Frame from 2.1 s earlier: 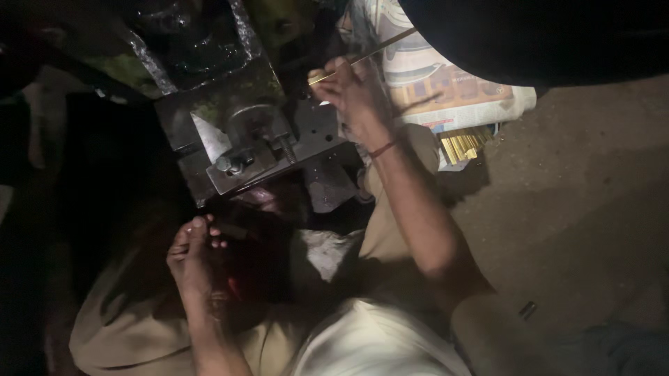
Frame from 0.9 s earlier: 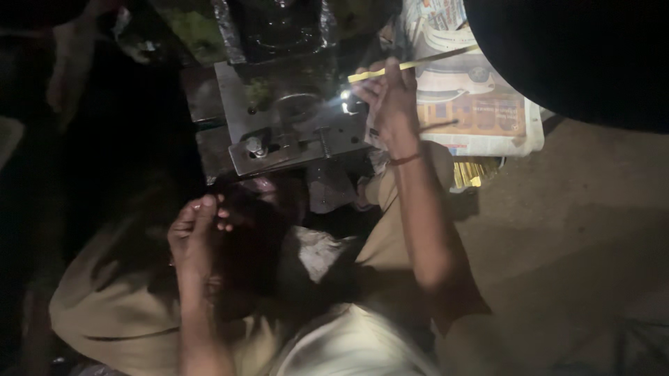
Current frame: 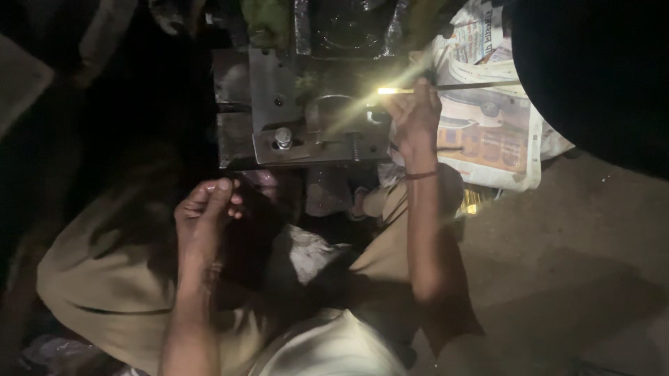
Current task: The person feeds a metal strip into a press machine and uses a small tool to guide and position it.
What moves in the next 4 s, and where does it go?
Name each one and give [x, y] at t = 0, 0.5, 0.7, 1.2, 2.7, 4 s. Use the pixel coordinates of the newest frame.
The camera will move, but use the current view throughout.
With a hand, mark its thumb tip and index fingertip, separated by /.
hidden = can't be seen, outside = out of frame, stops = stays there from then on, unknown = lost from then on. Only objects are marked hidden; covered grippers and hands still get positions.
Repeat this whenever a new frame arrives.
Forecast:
left hand: [228, 182]/[234, 186] [229, 183]/[235, 186] [224, 184]/[232, 187] [229, 184]/[236, 186] [224, 190]/[238, 194] [292, 89]/[290, 98]
right hand: [423, 84]/[419, 85] [422, 82]/[408, 86] [430, 76]/[414, 83] [426, 78]/[410, 85] [438, 80]/[425, 84] [436, 75]/[422, 79]

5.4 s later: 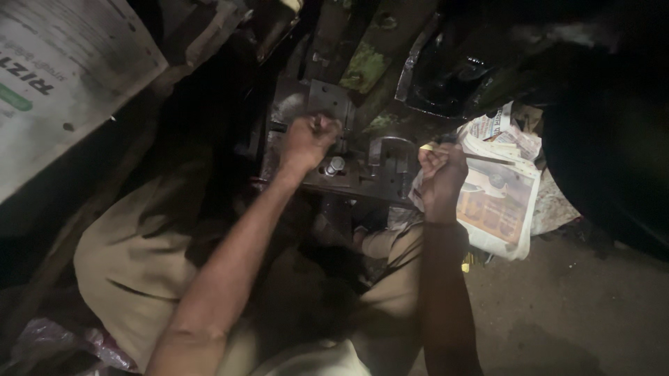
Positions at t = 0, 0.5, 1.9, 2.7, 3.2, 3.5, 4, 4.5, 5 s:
long thin brass strip: [444, 150] [437, 150] [432, 149] [430, 148] [427, 148] stops
left hand: [340, 125]/[336, 132] [337, 128]/[333, 142] [334, 125]/[331, 136] [329, 123]/[327, 132] [326, 123]/[325, 132] [328, 128]/[330, 134] [323, 125]/[326, 130] [320, 123]/[321, 133] [329, 122]/[330, 134]

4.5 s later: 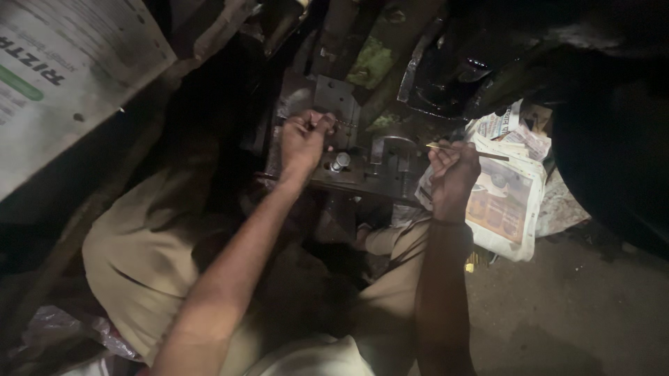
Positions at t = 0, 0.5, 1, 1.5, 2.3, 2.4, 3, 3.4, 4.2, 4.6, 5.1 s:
left hand: [330, 117]/[330, 128] [339, 117]/[339, 129] [337, 116]/[342, 124] [330, 117]/[334, 126] [334, 116]/[341, 126] [335, 114]/[342, 123] [328, 117]/[336, 121] [330, 114]/[337, 128] [342, 115]/[347, 131] [335, 114]/[342, 130] [329, 114]/[338, 126]

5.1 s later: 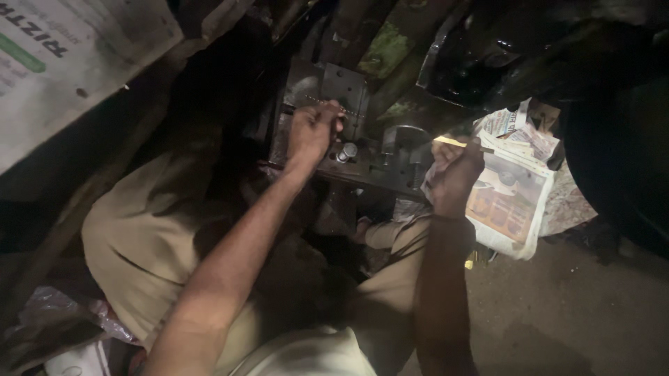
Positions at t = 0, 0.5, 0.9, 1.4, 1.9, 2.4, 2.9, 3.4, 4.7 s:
long thin brass strip: [440, 139] [440, 138] [441, 137] [439, 137] [440, 137] [440, 138] [439, 139] [441, 136] [355, 112]

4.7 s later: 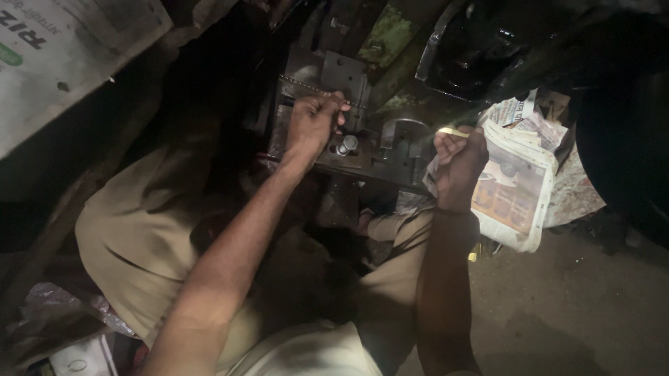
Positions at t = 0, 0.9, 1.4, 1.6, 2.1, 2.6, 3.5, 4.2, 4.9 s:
long thin brass strip: [355, 104] [353, 103] [352, 104] [351, 103] [354, 114] [349, 116] [345, 111] [341, 109] [348, 111]
left hand: [339, 97]/[347, 109] [340, 94]/[345, 115] [337, 90]/[344, 104] [331, 100]/[335, 107] [289, 254]/[282, 228] [277, 243]/[258, 205] [311, 89]/[317, 91] [341, 106]/[346, 114] [342, 108]/[344, 119]
right hand: [479, 133]/[463, 132] [476, 127]/[460, 128] [472, 128]/[454, 131] [474, 130]/[456, 132] [468, 137]/[453, 138] [458, 144]/[451, 142] [456, 139]/[448, 140] [453, 141]/[442, 140] [465, 145]/[452, 149]

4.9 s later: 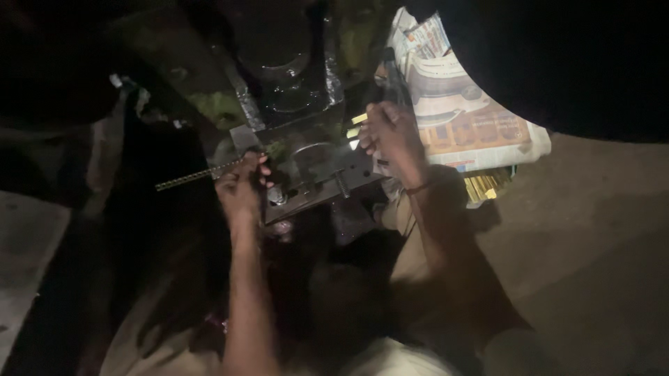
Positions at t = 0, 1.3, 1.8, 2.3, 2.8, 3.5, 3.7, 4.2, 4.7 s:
long thin brass strip: [256, 156] [245, 166] [246, 164] [246, 162] [247, 166] [242, 168] [242, 166] [236, 168] [234, 170]
left hand: [252, 156]/[263, 160] [254, 155]/[268, 174] [249, 160]/[259, 168] [260, 168]/[265, 167] [254, 163]/[264, 174] [255, 158]/[267, 168] [266, 158]/[273, 169] [260, 160]/[268, 166] [255, 159]/[263, 169]
right hand: [369, 104]/[365, 113] [365, 118]/[365, 128] [363, 118]/[362, 131] [365, 118]/[363, 126] [366, 120]/[363, 131] [352, 124]/[354, 130] [353, 124]/[353, 132] [350, 123]/[351, 127] [346, 128]/[346, 127]

